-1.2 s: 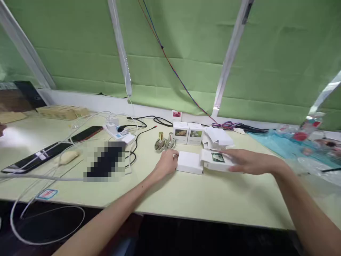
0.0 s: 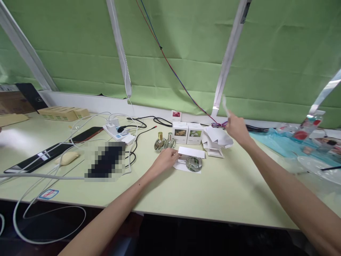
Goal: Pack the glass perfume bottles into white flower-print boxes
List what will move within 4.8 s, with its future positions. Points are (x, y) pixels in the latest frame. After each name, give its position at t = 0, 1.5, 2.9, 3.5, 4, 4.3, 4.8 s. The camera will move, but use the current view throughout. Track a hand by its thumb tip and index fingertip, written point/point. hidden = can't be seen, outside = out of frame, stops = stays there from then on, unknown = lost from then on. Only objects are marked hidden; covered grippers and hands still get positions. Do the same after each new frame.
white box with green flower print: (226, 108) (237, 138) stops
white cardboard insert: (190, 156) (191, 152) (223, 130) (214, 143) stops
glass perfume bottle with silver cap: (193, 164) (194, 165) hidden (181, 143) (176, 142) (170, 140) (170, 140)
white box with green flower print: (195, 134) (195, 134) (195, 134) (192, 135) (192, 135) (192, 136) (190, 144)
left hand: (179, 153)/(174, 161) (186, 168)/(185, 165) (181, 138)/(182, 137) (187, 155)/(187, 156) (181, 154)/(182, 153) (180, 155)/(182, 150) (173, 151)/(180, 146)
right hand: (227, 122)/(226, 115) (195, 156)/(194, 151) (225, 117)/(237, 118) (188, 131)/(194, 125) (190, 134)/(194, 126) (191, 136)/(196, 127) (188, 147)/(191, 130)

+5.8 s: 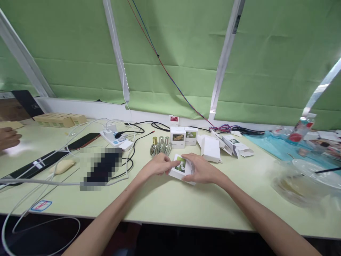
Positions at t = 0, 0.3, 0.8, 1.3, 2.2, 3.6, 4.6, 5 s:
white box with green flower print: (182, 167) (182, 168) (185, 168) (184, 170) (186, 170) (223, 153) (191, 152) (193, 150)
white cardboard insert: hidden hidden hidden hidden hidden (185, 167) (190, 172) (190, 172)
left hand: (181, 162)/(168, 173) (182, 163)/(167, 169) (181, 160)/(179, 164) (174, 175)/(178, 174) (178, 175)/(180, 174) (176, 164)/(173, 166) (187, 165)/(183, 150) (180, 165)/(187, 153)
right hand: (183, 179)/(180, 156) (185, 179)/(182, 157) (186, 184)/(183, 157) (185, 185)/(183, 157) (188, 184)/(186, 159) (216, 153)/(214, 144) (188, 140)/(185, 143) (188, 143)/(188, 144)

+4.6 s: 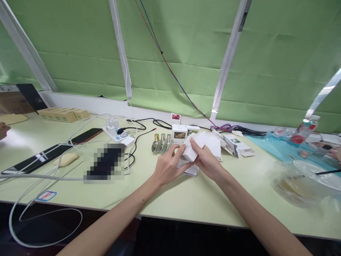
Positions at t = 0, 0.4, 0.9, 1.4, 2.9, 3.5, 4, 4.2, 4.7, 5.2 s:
white box with green flower print: (193, 148) (196, 146) (215, 118) (207, 131) (213, 131) stops
white cardboard insert: (192, 171) (192, 171) (187, 164) (187, 163) (187, 166) (199, 146) (186, 162) (193, 161) (203, 162) (203, 162)
glass perfume bottle with silver cap: hidden hidden hidden (187, 170) (166, 156) (162, 151) (164, 154) stops
left hand: (188, 162)/(185, 147) (181, 162)/(189, 150) (183, 160)/(181, 156) (183, 164)/(180, 155) (163, 162)/(168, 152) (153, 160)/(164, 150) (177, 130)/(179, 130) (180, 133)/(180, 132) (180, 136)/(182, 132) (184, 136)/(184, 134)
right hand: (190, 137)/(187, 141) (190, 140)/(190, 142) (222, 126)/(217, 115) (199, 136)/(204, 127) (203, 153)/(198, 153) (214, 137)/(210, 132) (189, 169)/(184, 161) (183, 171)/(188, 161) (188, 167)/(197, 161) (191, 165)/(198, 160)

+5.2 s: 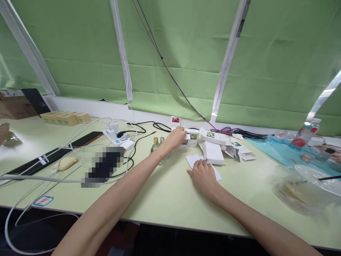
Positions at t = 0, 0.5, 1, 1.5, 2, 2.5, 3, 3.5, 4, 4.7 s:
white cardboard insert: (202, 166) (207, 171) (213, 174) stops
white box with yellow flower print: (183, 141) (185, 154) (180, 167) (180, 172) (179, 175) (177, 177) (177, 178) stops
left hand: (183, 140)/(184, 137) (190, 147)/(187, 144) (183, 154)/(179, 150) (178, 163)/(174, 164) (176, 170)/(171, 168) (170, 174)/(164, 169) (169, 174)/(163, 169) (169, 175)/(162, 170) (167, 175)/(162, 169) (162, 182)/(159, 169)
right hand: (190, 170)/(198, 164) (189, 167)/(194, 154) (195, 168)/(195, 159) (182, 185)/(183, 159) (183, 187)/(180, 163) (192, 165)/(194, 164) (191, 169)/(187, 167) (192, 168)/(187, 166) (197, 172)/(191, 168) (175, 194)/(173, 167)

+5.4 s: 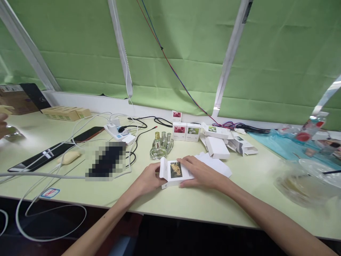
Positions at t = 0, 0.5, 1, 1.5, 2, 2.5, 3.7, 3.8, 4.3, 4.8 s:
white box with yellow flower print: (178, 171) (181, 171) (192, 168) (195, 166) (196, 167) (196, 167) (194, 167) (195, 166) (203, 159) (210, 147)
white cardboard insert: hidden hidden (174, 170) (174, 170) (174, 170) (174, 170) (174, 170) (172, 169) (183, 167) (183, 159)
glass perfume bottle with gold cap: hidden hidden (167, 171) (165, 171) (158, 171) (148, 163) (154, 156) stops
left hand: (168, 181)/(173, 173) (170, 179)/(175, 176) (168, 173)/(164, 175) (158, 172)/(153, 175) (151, 163)/(148, 165) (148, 151)/(147, 150) (157, 160)/(154, 159) (171, 174)/(169, 167) (176, 172)/(180, 165) (180, 155)/(177, 148)
right hand: (180, 186)/(177, 161) (186, 187)/(180, 162) (197, 182)/(191, 161) (203, 178)/(196, 161) (203, 178)/(197, 162) (204, 178)/(197, 162) (201, 179)/(196, 162) (202, 178)/(196, 162) (208, 164)/(203, 156) (213, 136)/(205, 144)

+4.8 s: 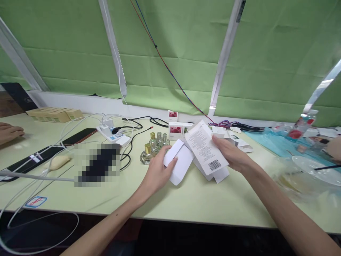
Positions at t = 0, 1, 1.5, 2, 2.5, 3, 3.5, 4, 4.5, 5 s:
white box with yellow flower print: (206, 148) (196, 148) (197, 144) (213, 150) (215, 154) (214, 151) (193, 148) (194, 148) (233, 111) (223, 144)
white cardboard insert: (178, 161) (185, 146) (182, 142) (187, 130) (192, 137) (194, 129) (185, 120) (179, 130) (215, 159) (201, 151)
left hand: (176, 157)/(173, 149) (198, 148)/(196, 141) (195, 150)/(194, 143) (195, 157)/(196, 143) (199, 158)/(198, 152) (195, 158)/(189, 154) (188, 143)/(180, 137) (191, 143)/(184, 142) (215, 182)/(216, 154) (216, 167)/(216, 148)
right hand: (209, 136)/(201, 144) (202, 140)/(195, 142) (200, 148)/(194, 145) (200, 158)/(195, 148) (203, 157)/(197, 144) (199, 158)/(197, 158) (197, 149)/(195, 149) (199, 146)/(196, 147) (236, 115)/(235, 114) (219, 148)/(216, 141)

